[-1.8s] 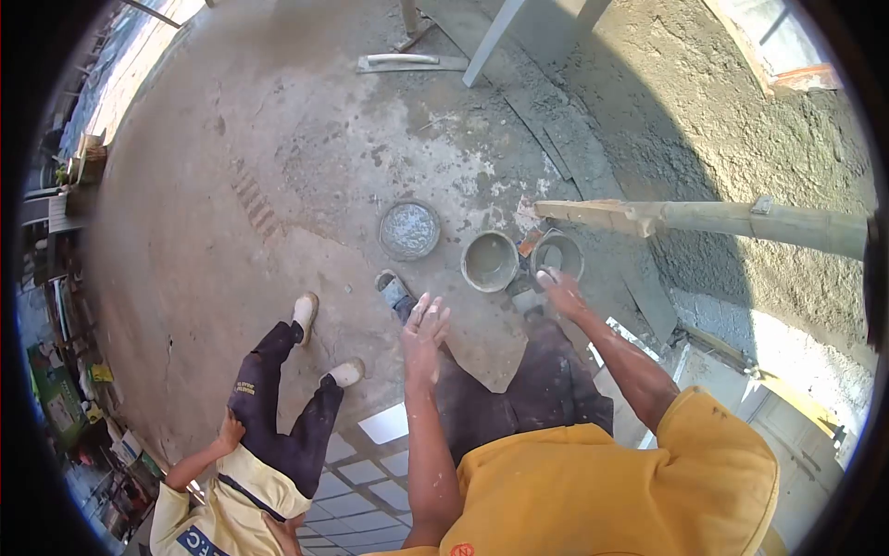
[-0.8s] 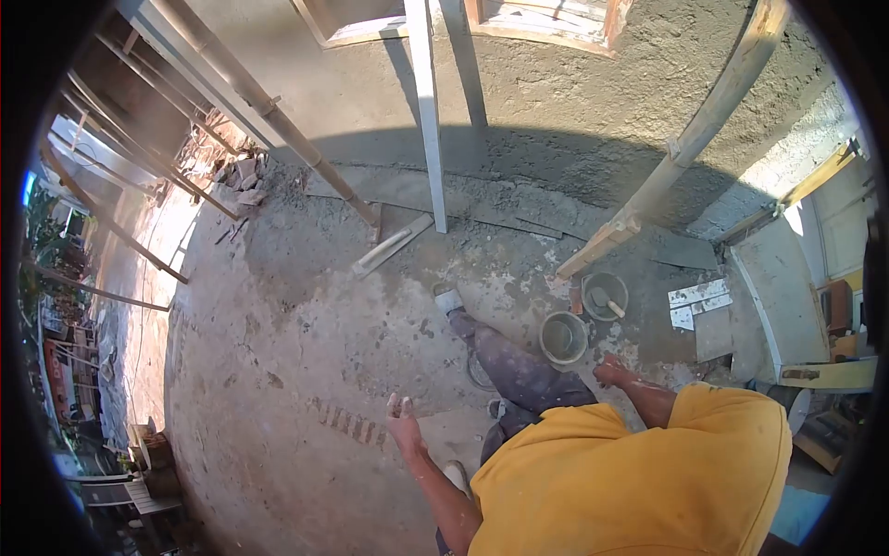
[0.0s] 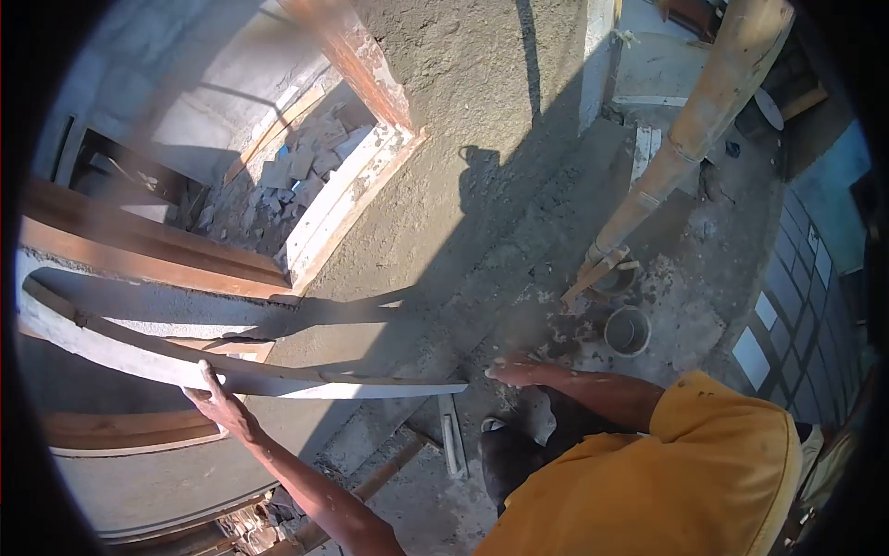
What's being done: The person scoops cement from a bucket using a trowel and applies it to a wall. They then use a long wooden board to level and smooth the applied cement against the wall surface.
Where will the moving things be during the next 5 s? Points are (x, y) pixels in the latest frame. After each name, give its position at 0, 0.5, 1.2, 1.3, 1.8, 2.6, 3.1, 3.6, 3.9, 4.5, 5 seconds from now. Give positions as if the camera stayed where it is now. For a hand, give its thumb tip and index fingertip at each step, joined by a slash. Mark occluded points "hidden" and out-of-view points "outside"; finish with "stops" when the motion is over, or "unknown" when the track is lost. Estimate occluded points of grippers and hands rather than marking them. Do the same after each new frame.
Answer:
long white wooden board: (264, 379) (276, 414) (369, 332) (388, 286) (400, 25) (391, 30) (343, 90) (398, 43) (408, 52) (442, 51) (461, 79)
left hand: (205, 365)/(195, 371) (190, 428)/(192, 407) (167, 487)/(177, 464) (172, 470)/(183, 448) (185, 357)/(201, 345) (185, 328)/(196, 322) (185, 337)/(199, 326) (214, 336)/(193, 344) (226, 321)/(216, 329) (244, 329)/(239, 332) (265, 334)/(261, 335)
right hand: (489, 371)/(500, 377) (389, 397)/(375, 421) (390, 315)/(387, 312) (399, 271)/(402, 270) outside/(431, 16) outside/(430, 1) outside/(417, 3) outside/(426, 20) (400, 11)/(442, 19) (445, 10)/(464, 24) (462, 41)/(473, 52)

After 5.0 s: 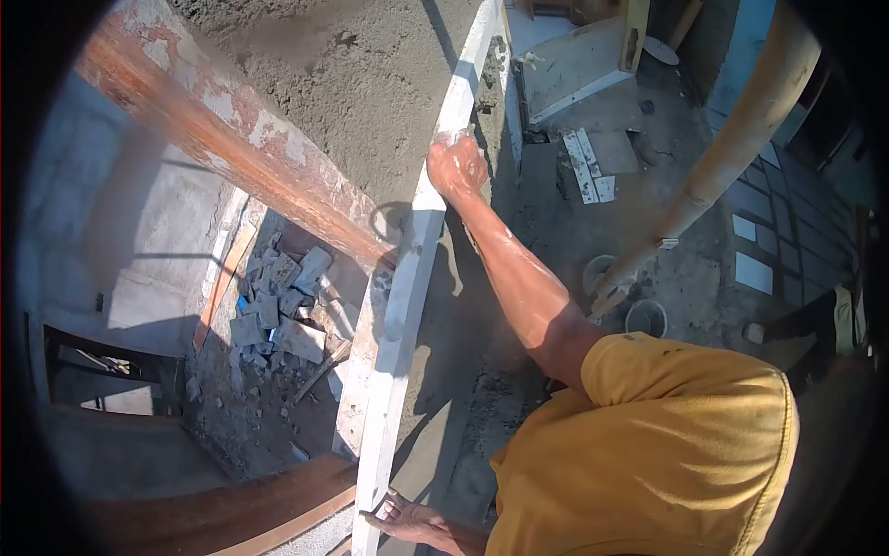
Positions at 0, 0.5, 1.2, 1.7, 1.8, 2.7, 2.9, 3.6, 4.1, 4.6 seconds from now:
long white wooden board: (433, 188) (438, 197) (434, 239) (445, 248) (443, 257) (465, 257) (461, 278) (481, 263) (483, 274) (485, 281)
left hand: (372, 525)/(359, 522) (375, 514)/(364, 508) (394, 530)/(367, 515) (383, 514)/(390, 505) (381, 514)/(387, 504) (405, 490)/(414, 481) (401, 499)/(410, 490) (426, 462)/(430, 457) (433, 457)/(437, 453) (441, 446)/(446, 444)
right hand: (435, 150)/(445, 158) (439, 160)/(451, 164) (441, 200)/(447, 212) (453, 209)/(462, 216) (448, 224)/(457, 228) (468, 232)/(478, 232) (465, 245)/(471, 243) (481, 240)/(485, 242) (484, 251)/(489, 253) (488, 259)/(491, 263)

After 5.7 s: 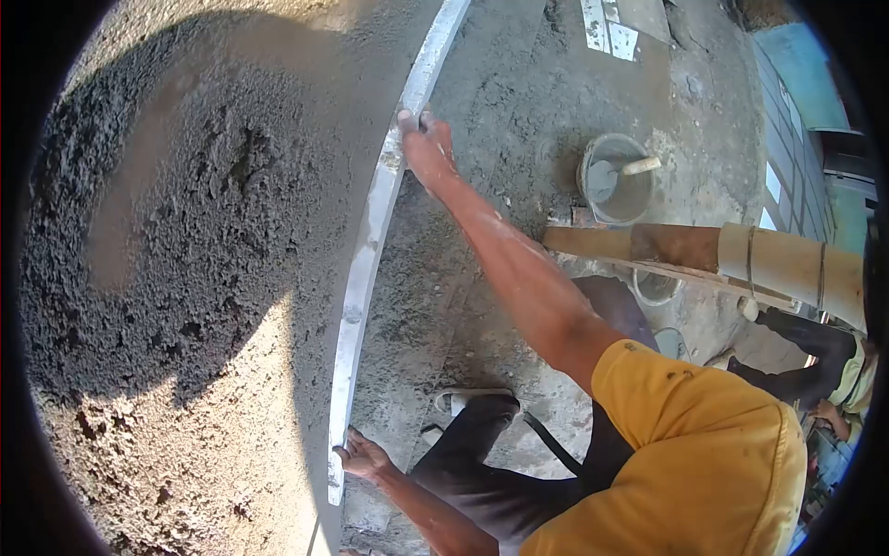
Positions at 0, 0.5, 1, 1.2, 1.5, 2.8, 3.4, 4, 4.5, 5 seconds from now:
long white wooden board: (392, 160) (399, 161) (399, 167) (385, 202) (406, 168) hidden hidden hidden hidden outside
left hand: (332, 451)/(338, 437) (337, 430)/(344, 417) (342, 418)/(348, 406) (338, 435)/(346, 423) (347, 406)/(352, 396) unknown
right hand: (401, 117)/(406, 127) (408, 129)/(413, 135) (413, 139)/(415, 142) (400, 165)/(409, 160) (413, 138)/(416, 143) unknown

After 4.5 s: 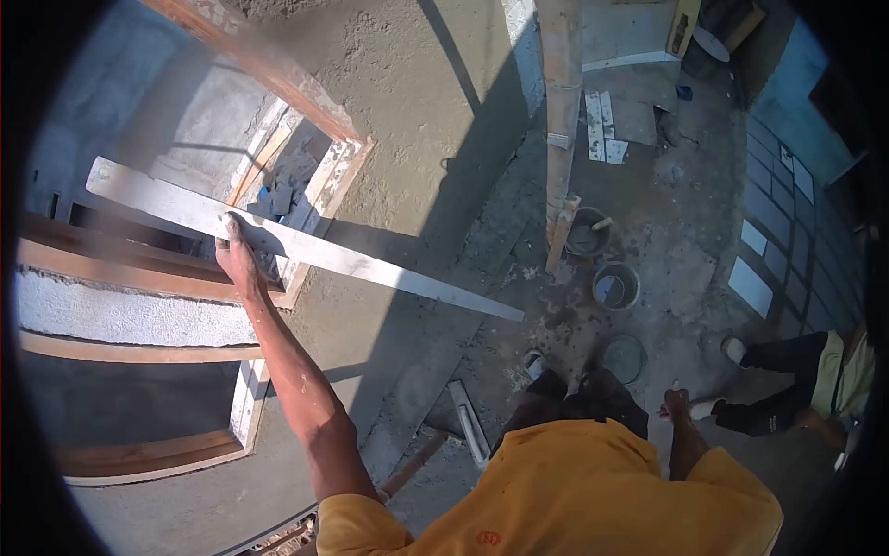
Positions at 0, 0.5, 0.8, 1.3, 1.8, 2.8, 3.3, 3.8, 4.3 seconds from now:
long white wooden board: (299, 246) (369, 271) (419, 277) stops
trowel with wooden handle: (592, 232) (592, 232) (592, 232) (592, 232) (592, 232) (592, 232) (586, 231) (559, 177) (558, 193)
left hand: (230, 217)/(234, 217) (263, 240)/(263, 248) (545, 356)/(538, 359) (658, 380)/(652, 385) (659, 354)/(659, 358) (669, 188)/(673, 194) (642, 190)/(643, 192) (628, 208)/(629, 212) (600, 237)/(602, 253)
right hand: (668, 393)/(668, 395) (666, 459)/(663, 462) (712, 424)/(711, 428) (758, 366)/(757, 370) (755, 226)/(755, 234) (589, 137)/(589, 134) (604, 230)/(602, 225) (568, 165)/(560, 166) (562, 172)/(557, 174)

